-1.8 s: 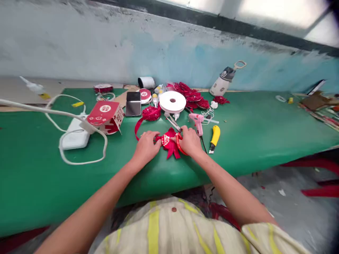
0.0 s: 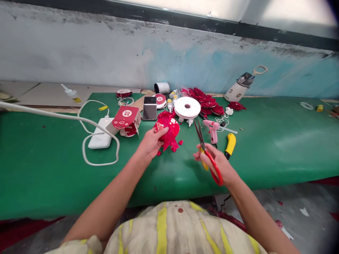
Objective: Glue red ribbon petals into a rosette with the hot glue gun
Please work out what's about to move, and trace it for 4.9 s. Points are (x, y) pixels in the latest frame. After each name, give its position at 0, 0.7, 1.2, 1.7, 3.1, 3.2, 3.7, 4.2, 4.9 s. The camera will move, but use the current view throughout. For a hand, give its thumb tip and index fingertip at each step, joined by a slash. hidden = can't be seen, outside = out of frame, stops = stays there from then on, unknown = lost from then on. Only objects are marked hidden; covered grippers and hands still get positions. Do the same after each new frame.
red ribbon rosette with tails: (168, 130) (172, 133) (175, 134) (175, 135) (177, 135) (177, 136) (176, 135) (172, 134) (164, 125)
red and yellow scissors: (207, 155) (196, 174) (196, 175) (200, 180) (201, 180) (201, 179) (201, 181) (204, 164) (197, 149)
left hand: (170, 129)/(169, 126) (173, 130)/(174, 127) (176, 132)/(178, 130) (177, 133)/(178, 129) (178, 135)/(180, 131) (178, 134)/(180, 131) (177, 134)/(178, 131) (173, 130)/(172, 128) (164, 124)/(164, 121)
right hand: (199, 153)/(197, 148) (193, 176)/(185, 172) (193, 177)/(186, 174) (189, 185)/(193, 183) (192, 185)/(196, 186) (192, 185)/(195, 185) (191, 185)/(193, 183) (202, 165)/(204, 158) (197, 153)/(201, 147)

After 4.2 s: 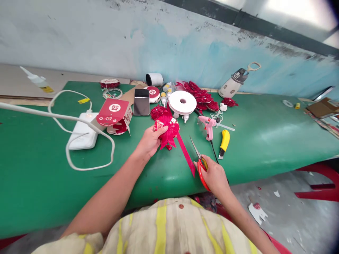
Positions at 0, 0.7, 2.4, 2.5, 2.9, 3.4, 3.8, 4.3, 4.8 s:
red ribbon rosette with tails: (168, 132) (159, 121) (164, 125) (163, 124) (158, 123) (152, 123) (154, 123) (155, 123) (157, 126)
red and yellow scissors: (200, 162) (193, 146) (196, 148) stops
left hand: (170, 128)/(168, 125) (159, 121)/(159, 117) (162, 126)/(165, 120) (161, 125)/(164, 120) (155, 123)/(157, 119) (151, 121)/(151, 118) (153, 122)/(151, 120) (155, 122)/(153, 119) (156, 123)/(154, 121)
right hand: (198, 163)/(200, 155) (193, 151)/(196, 144) unknown

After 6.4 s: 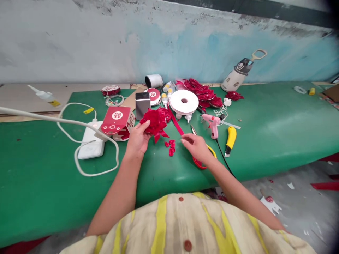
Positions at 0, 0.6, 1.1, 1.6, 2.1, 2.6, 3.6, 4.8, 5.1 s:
red ribbon rosette with tails: (156, 122) (158, 123) (166, 134) (161, 140) (173, 151) stops
bunch of small red ribbon petals: (171, 147) (170, 145) hidden hidden hidden (160, 149) (161, 130) (166, 134) (163, 136)
left hand: (152, 122)/(153, 120) (154, 123)/(154, 120) (163, 129)/(160, 126) (161, 136)/(157, 134) (169, 148)/(169, 141) (167, 148)/(166, 144) (165, 131)/(163, 127) (169, 129)/(169, 129) (168, 131)/(170, 126)
right hand: (180, 141)/(179, 138) (170, 147)/(168, 149) (182, 125)/(178, 125) (177, 140)/(177, 141) (176, 127)/(176, 128) unknown

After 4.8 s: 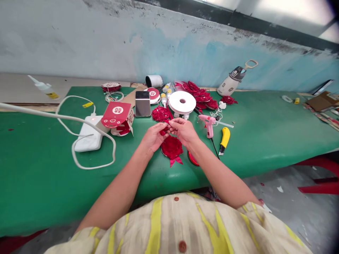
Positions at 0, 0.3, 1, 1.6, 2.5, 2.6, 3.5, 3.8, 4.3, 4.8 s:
red and yellow scissors: (193, 158) (193, 158) (193, 158) (193, 158) (193, 158) (193, 158) (193, 158) (195, 146) (250, 150) (226, 123)
pink hot glue gun: (208, 123) (208, 123) (208, 123) (208, 123) (215, 121) (221, 123) (208, 126) stops
right hand: (169, 121)/(172, 123) (176, 116)/(178, 117) (167, 121)/(169, 121) (214, 135)/(213, 134) (211, 123)/(210, 126) (214, 125)/(211, 127) (211, 138)/(213, 132) (198, 152)/(196, 142) (247, 156)/(252, 146) (228, 126)/(228, 121)

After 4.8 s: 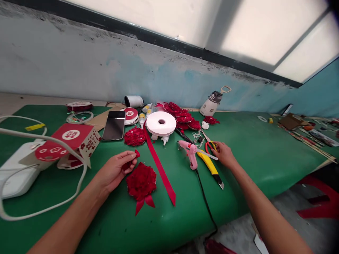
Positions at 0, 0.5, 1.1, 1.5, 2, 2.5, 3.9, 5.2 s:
pink hot glue gun: (190, 150) (190, 150) (191, 152) (193, 149) (177, 169) (182, 176) (175, 177) (176, 178)
bunch of small red ribbon petals: (131, 160) (134, 159) (130, 162) (131, 162) (129, 163) (130, 164) (134, 166) (135, 166)
left hand: (138, 156)/(137, 157) (139, 156)/(137, 158) (138, 159)/(136, 158) (140, 160)/(137, 161) (135, 161)/(135, 162) (135, 163)/(134, 163) (136, 165)/(135, 167) (137, 166)/(136, 168)
right hand: (213, 149)/(213, 143) (207, 169)/(205, 167) (193, 159)/(199, 156) (189, 153)/(192, 156) (179, 175)/(175, 177) (184, 182)/(181, 188) (176, 185)/(177, 191) (177, 186)/(180, 195)

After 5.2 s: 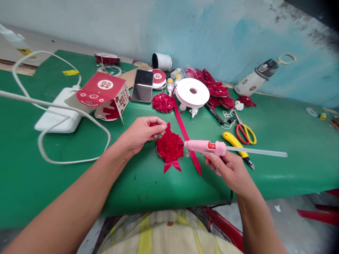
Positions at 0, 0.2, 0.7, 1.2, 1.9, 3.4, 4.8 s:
pink hot glue gun: (207, 148) (207, 148) (206, 148) (208, 150) (207, 152) (210, 158) (218, 170)
right hand: (209, 155)/(208, 165) (209, 154)/(209, 164) (208, 155)/(209, 165) (209, 159)/(212, 169) (208, 161)/(219, 175) (210, 169)/(206, 162) (220, 180)/(213, 168)

